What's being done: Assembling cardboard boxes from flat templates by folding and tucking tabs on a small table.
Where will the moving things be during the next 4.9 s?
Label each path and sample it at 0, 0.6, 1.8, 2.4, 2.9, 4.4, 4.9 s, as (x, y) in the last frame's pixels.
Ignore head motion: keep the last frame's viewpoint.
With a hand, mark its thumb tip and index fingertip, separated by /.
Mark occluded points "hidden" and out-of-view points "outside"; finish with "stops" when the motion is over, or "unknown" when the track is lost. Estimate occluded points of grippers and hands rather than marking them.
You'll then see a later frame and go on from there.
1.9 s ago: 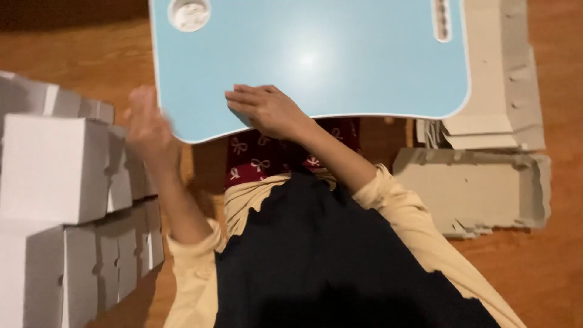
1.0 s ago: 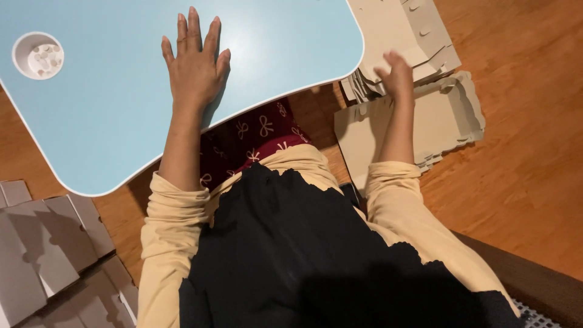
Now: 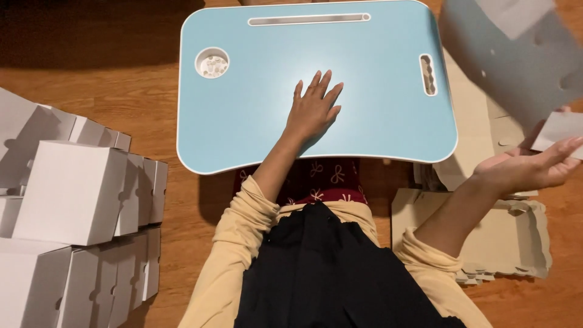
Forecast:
white and tan cardboard box template: (519, 59) (302, 83) (310, 92) (305, 93) (301, 90) (288, 91) (285, 86)
left hand: (337, 106)/(340, 86) (245, 71)/(260, 62) (261, 80)/(257, 63) (242, 171)/(240, 153) (294, 166)/(291, 154) (267, 178)/(246, 156) (246, 154)/(234, 144)
right hand: (577, 143)/(579, 134) (325, 168)/(319, 157) (290, 194)/(277, 181) (415, 149)/(424, 133) (333, 164)/(333, 147) (356, 166)/(352, 163) (352, 139)/(355, 125)

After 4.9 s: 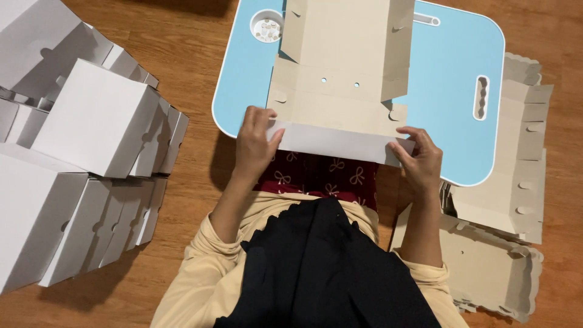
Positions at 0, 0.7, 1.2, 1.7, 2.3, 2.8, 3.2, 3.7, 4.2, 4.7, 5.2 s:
white and tan cardboard box template: (342, 71) (339, 72) (340, 81) (348, 93) (347, 79) (345, 80) (347, 80) (348, 81) (348, 85) (345, 88) (346, 95)
left hand: (282, 130)/(275, 117) (304, 153)/(323, 136) (283, 152)/(293, 139) (284, 130)/(267, 91) (287, 81)/(281, 67) (270, 94)/(292, 58) (337, 122)/(347, 99) (338, 122)/(349, 100) (344, 117)/(349, 88) (283, 56)/(288, 38) (295, 55)/(308, 55)
right hand: (391, 143)/(399, 130) (361, 171)/(367, 143) (387, 162)/(379, 153) (408, 144)/(420, 141) (410, 100)/(415, 94) (402, 108)/(415, 97) (360, 111)/(372, 84) (357, 45)/(371, 23) (385, 46)/(376, 48) (395, 58)/(380, 52) (432, 67)/(424, 40)

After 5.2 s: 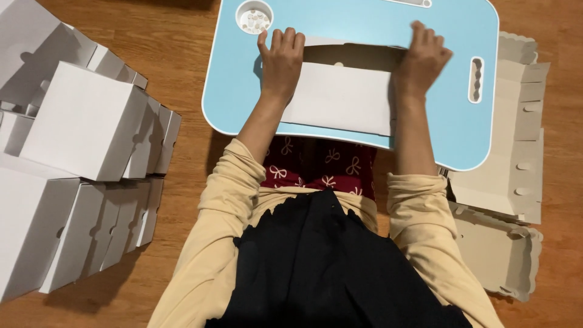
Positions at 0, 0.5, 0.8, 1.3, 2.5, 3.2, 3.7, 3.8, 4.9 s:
left hand: (282, 45)/(296, 45) (293, 51)/(303, 45) (339, 77)/(341, 48) (337, 73)/(334, 44) (307, 67)/(317, 44) (357, 94)/(356, 64) (302, 82)/(297, 53) (302, 82)/(297, 52) (298, 80)/(288, 50)
right hand: (424, 50)/(414, 23) (361, 71)/(357, 61) (345, 85)/(356, 60) (352, 85)/(381, 59) (356, 85)/(385, 60) (364, 84)/(392, 61) (363, 85)/(393, 61) (362, 85)/(390, 62) (379, 92)/(412, 73)

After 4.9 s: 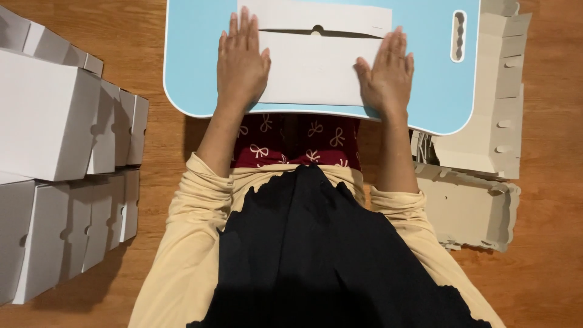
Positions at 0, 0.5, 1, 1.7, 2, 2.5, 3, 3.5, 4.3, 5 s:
white and tan cardboard box template: (314, 53) (315, 50) (319, 47) (322, 38) (322, 37) (324, 37) (324, 43) stops
left hand: (268, 49)/(253, 15) (235, 40)/(235, 30) (239, 40)/(235, 44) (230, 86)/(242, 86) (251, 99)/(241, 73) (246, 109)/(251, 112) (264, 122)/(266, 109) (271, 125)/(250, 100) (278, 129)/(284, 119) (286, 121)/(284, 107)
right hand: (358, 58)/(391, 33) (393, 48)/(399, 35) (404, 56)/(421, 36) (413, 103)/(395, 97) (405, 95)/(421, 71) (405, 116)/(402, 109) (377, 132)/(372, 124) (372, 129)/(403, 117) (336, 143)/(348, 125) (345, 128)/(349, 116)

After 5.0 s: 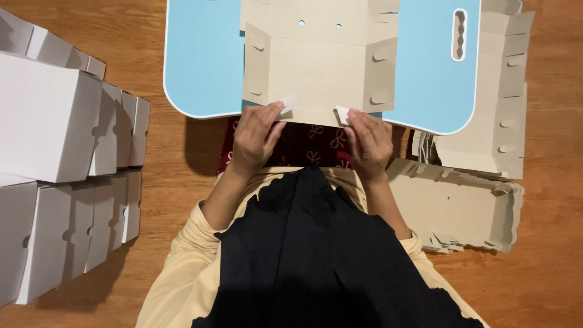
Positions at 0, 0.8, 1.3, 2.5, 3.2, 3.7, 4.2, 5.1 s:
white and tan cardboard box template: (320, 41) (315, 36) (316, 35) (303, 35) (298, 32) (297, 32) (298, 30) outside
left hand: (284, 121)/(283, 106) (265, 85)/(261, 81) (262, 81)/(261, 70) (345, 105)/(348, 91) (338, 103)/(343, 81) (333, 101)/(336, 87) (329, 101)/(335, 90) (344, 103)/(354, 89)
right hand: (344, 127)/(348, 116) (376, 88)/(380, 88) (376, 78)/(383, 87) (360, 85)/(361, 74) (354, 92)/(364, 69) (337, 93)/(342, 77) (335, 91)/(341, 77) (356, 85)/(359, 74)

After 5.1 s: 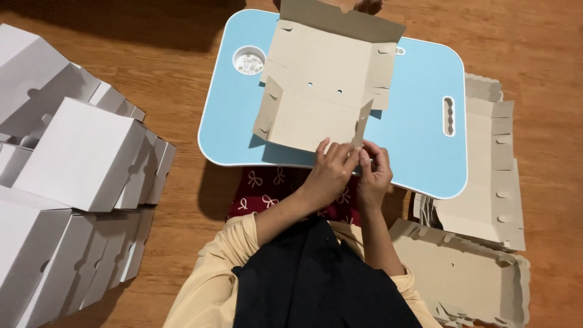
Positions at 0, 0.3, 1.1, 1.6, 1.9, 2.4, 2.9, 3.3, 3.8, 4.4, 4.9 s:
white and tan cardboard box template: (325, 80) (332, 81) (344, 95) (353, 95) (351, 97) (350, 97) (343, 97) stops
left hand: (350, 162)/(359, 152) (278, 128)/(288, 112) (318, 152)/(320, 138) (337, 154)/(338, 140) (334, 153)/(335, 140) (334, 152)/(334, 139) (320, 152)/(310, 130) (296, 141)/(294, 127) (301, 132)/(281, 107) (311, 107)/(289, 81) (318, 101)/(322, 67)
right hand: (361, 149)/(364, 140) (383, 149)/(386, 139) (337, 159)/(340, 150) (352, 162)/(361, 150) (349, 162)/(356, 147) (343, 161)/(346, 146) (319, 166)/(312, 150) (333, 160)/(337, 136) (416, 101)/(405, 100) (380, 101)/(386, 88) (380, 111)/(375, 90)

